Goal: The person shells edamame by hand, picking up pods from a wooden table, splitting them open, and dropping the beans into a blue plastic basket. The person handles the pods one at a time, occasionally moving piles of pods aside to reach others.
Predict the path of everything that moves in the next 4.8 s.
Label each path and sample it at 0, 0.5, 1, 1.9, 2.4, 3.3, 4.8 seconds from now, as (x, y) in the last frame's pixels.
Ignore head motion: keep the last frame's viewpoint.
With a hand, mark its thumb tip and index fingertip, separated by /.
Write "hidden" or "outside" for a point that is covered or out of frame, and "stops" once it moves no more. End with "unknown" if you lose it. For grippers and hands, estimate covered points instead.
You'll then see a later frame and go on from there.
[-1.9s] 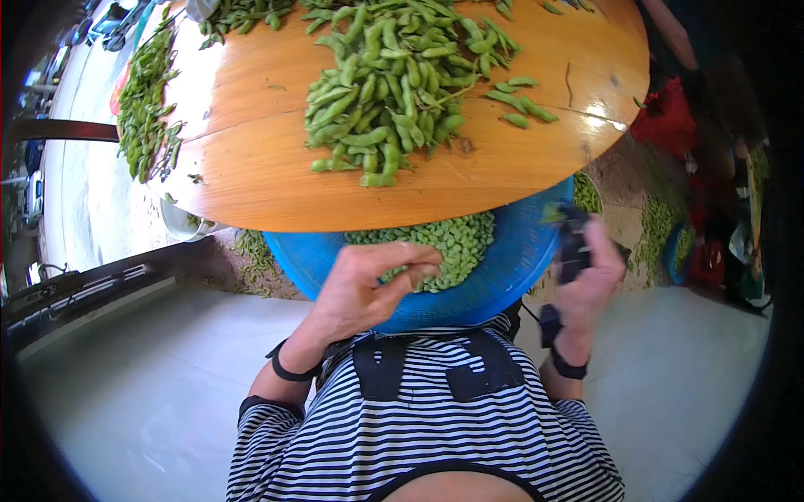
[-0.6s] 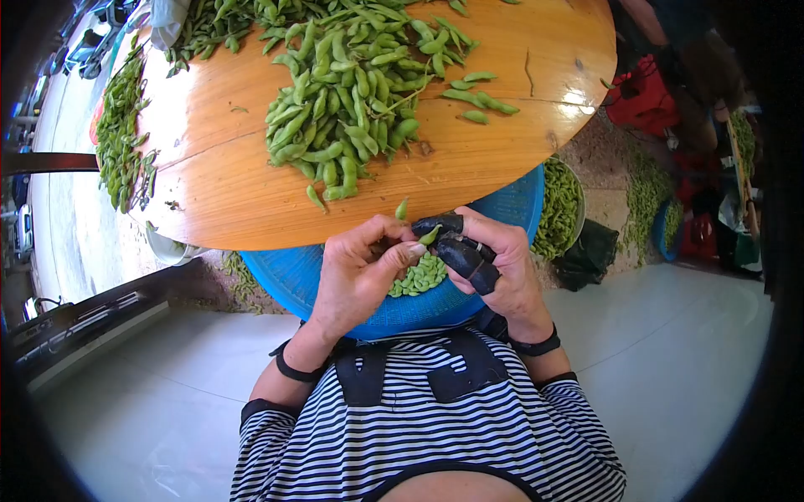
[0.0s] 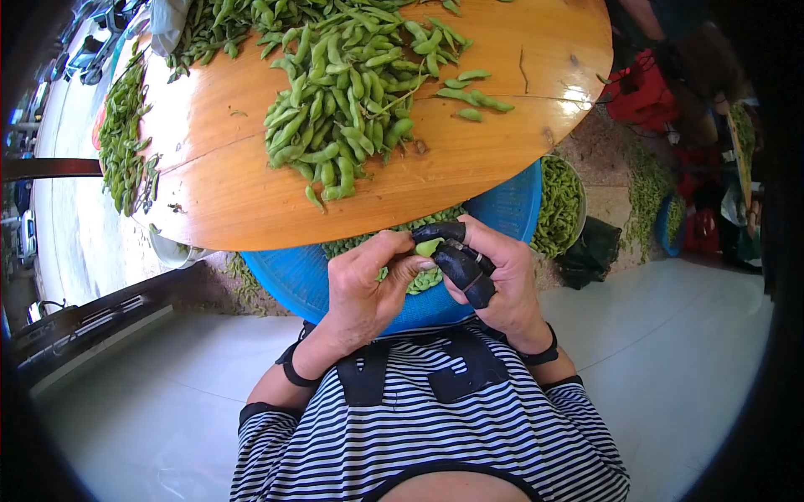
slender green edamame pod: hidden hidden hidden hidden (406, 264) (434, 242) (408, 240)
left hand: (427, 258)/(410, 250) (417, 238)/(415, 241) (426, 263)/(432, 264) (378, 239)/(397, 213) (403, 266)/(401, 255) (421, 260)/(416, 244) (404, 247)/(424, 225)
right hand: (444, 272)/(431, 242) (438, 263)/(428, 241) (439, 287)/(445, 266) (583, 228)/(588, 206) (516, 266)/(511, 250) (453, 264)/(444, 265) (425, 275)/(426, 253)

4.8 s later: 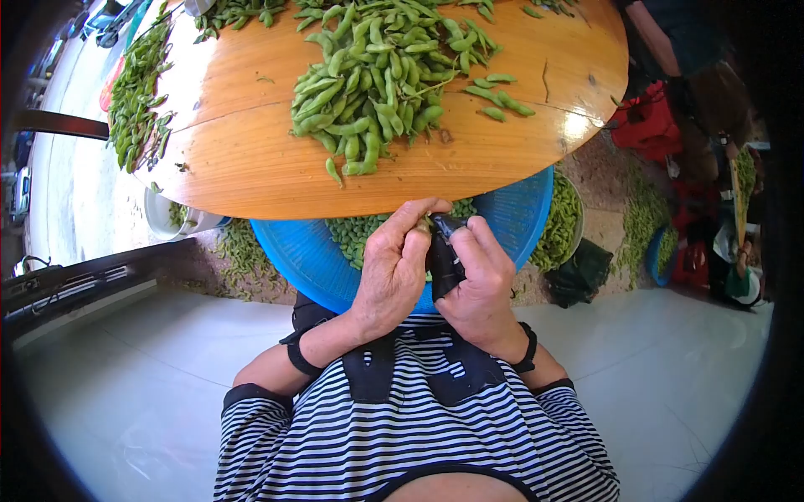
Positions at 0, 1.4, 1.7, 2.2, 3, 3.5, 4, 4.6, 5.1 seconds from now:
slender green edamame pod: (426, 223) (436, 235) (569, 209) hidden hidden hidden hidden hidden hidden
small green edamame pod: (333, 169) (333, 169) (333, 169) (320, 174) (430, 235) (432, 239) (435, 242) (437, 242) (422, 250)
left hand: (422, 230)/(442, 212) (417, 240)/(445, 222) (405, 264)/(426, 242) (313, 175)/(308, 163) (426, 235)/(426, 238) (424, 234)/(421, 245) (426, 236)/(422, 245) (425, 237)/(420, 244) (425, 250)/(418, 262)
right hand: (437, 262)/(443, 237) (456, 252)/(453, 229) (583, 236)/(576, 214) (574, 221)/(580, 194) (447, 265)/(436, 230) (444, 257)/(432, 230) (450, 263)/(440, 235) stops

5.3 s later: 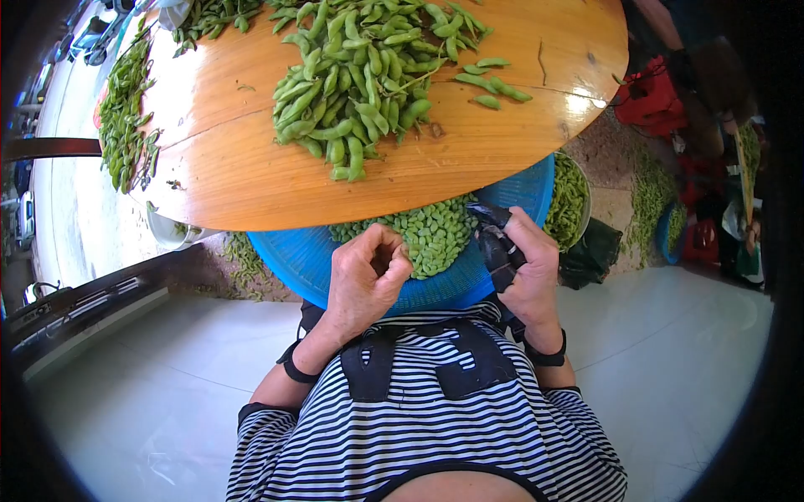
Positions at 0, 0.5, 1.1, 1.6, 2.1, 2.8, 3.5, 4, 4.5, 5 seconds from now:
plump green edamame pod: (356, 157) (356, 157) (380, 183) (442, 224) (451, 250) (438, 237) (435, 231) (550, 202) hidden hidden
short green edamame pod: (342, 173) (342, 173) (342, 173) (342, 173) (342, 173) (342, 173) (342, 173) (342, 173) (346, 169) (445, 222)
left hand: (403, 246)/(398, 253) (418, 228)/(418, 208) (379, 203)/(365, 189) (429, 238)/(425, 228) (445, 262)/(431, 237) (434, 241)/(446, 226) (434, 239)/(452, 214) (436, 271)/(446, 256) (333, 178)/(334, 159) (434, 230)/(432, 223)
right hand: (484, 242)/(484, 216) (510, 225)/(514, 212) (505, 227)/(497, 204) (454, 257)/(443, 230) (468, 289)/(447, 259) (451, 268)/(462, 250) (451, 256)/(458, 241) (556, 227)/(563, 228) (534, 219)/(542, 212) (462, 252)/(450, 211)

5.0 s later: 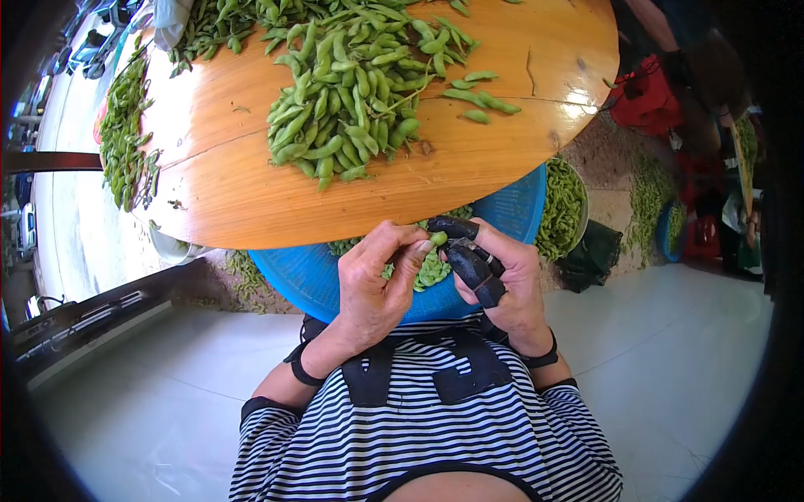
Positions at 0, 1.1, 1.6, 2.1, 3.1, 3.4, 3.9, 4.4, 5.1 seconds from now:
short green edamame pod: (436, 238) (444, 260) (417, 275) (402, 264) hidden hidden hidden hidden hidden
thin green edamame pod: (354, 172) (354, 172) (354, 172) (354, 172) (407, 227) (433, 234) (444, 252) (443, 256) (435, 250)
left hand: (426, 246)/(423, 240) (432, 255)/(432, 262) (419, 275)/(408, 277) (398, 267)/(395, 276) (395, 233)/(399, 225) (424, 245)/(415, 223) (433, 252)/(414, 218) (434, 259)/(419, 223) (430, 257)/(429, 235)
right hand: (452, 268)/(440, 228) (468, 279)/(453, 250) (458, 274)/(449, 255) (461, 270)/(455, 249) (465, 256)/(458, 232) (450, 267)/(438, 243) (457, 268)/(442, 243) (456, 278)/(449, 255) (453, 280)/(456, 264)

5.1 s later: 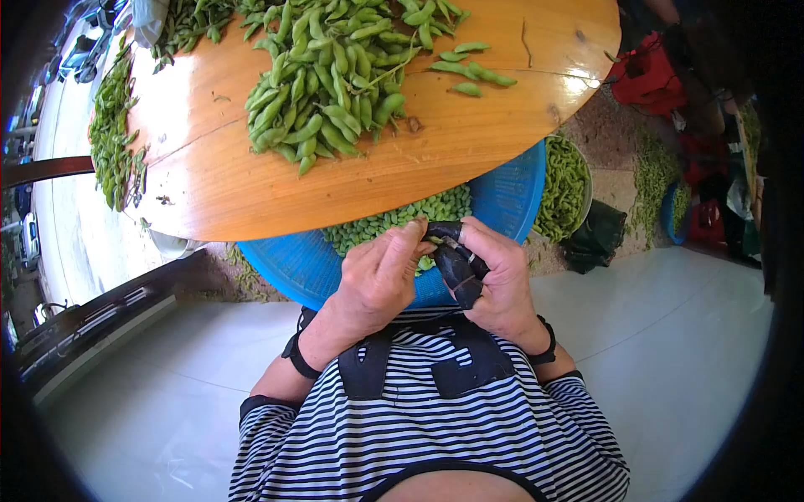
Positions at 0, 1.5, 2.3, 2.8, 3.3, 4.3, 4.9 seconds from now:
thin green edamame pod: (427, 235) (436, 235) (439, 252) (435, 254) (434, 261) (428, 259) (450, 248)
left hand: (422, 242)/(419, 219) (422, 244)/(432, 241) (444, 263)/(438, 249) (428, 266)/(428, 261) (432, 249)/(431, 273) (429, 255)/(437, 274) (428, 261)/(441, 268)
right hand: (447, 267)/(449, 249) (446, 251)/(444, 235) (452, 252)/(440, 228) (446, 257)/(438, 234) (451, 267)/(436, 231) (441, 269)/(436, 239) (467, 244)/(457, 215)

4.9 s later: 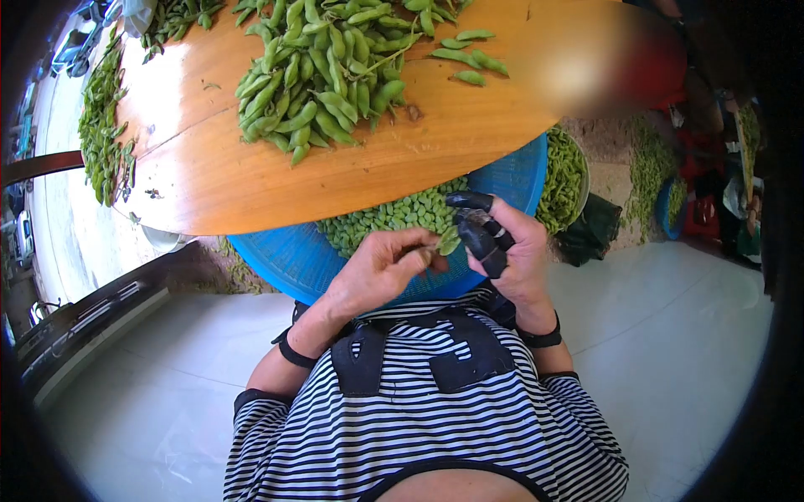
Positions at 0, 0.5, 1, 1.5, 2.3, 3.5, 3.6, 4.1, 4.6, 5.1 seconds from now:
small pointed edamame pod: (300, 153) (300, 163) (311, 166) (382, 220) (413, 220) (410, 236) (417, 238) (426, 236) (471, 217) hidden
left hand: (426, 254)/(440, 262) (289, 169)/(279, 152) (303, 180)/(292, 163) (379, 229)/(360, 213) (404, 232)/(391, 225) (417, 242)/(416, 250) (414, 240)/(415, 252) (414, 238)/(427, 246) (424, 258)/(435, 252) (280, 160)/(280, 132)
right hand: (467, 237)/(457, 207) (621, 215)/(626, 179) (453, 227)/(449, 203) (411, 248)/(397, 210) (432, 260)/(416, 224) (431, 265)/(427, 235) (433, 257)/(429, 228) (440, 248)/(440, 225) (481, 229)/(491, 217) (612, 220)/(624, 175)

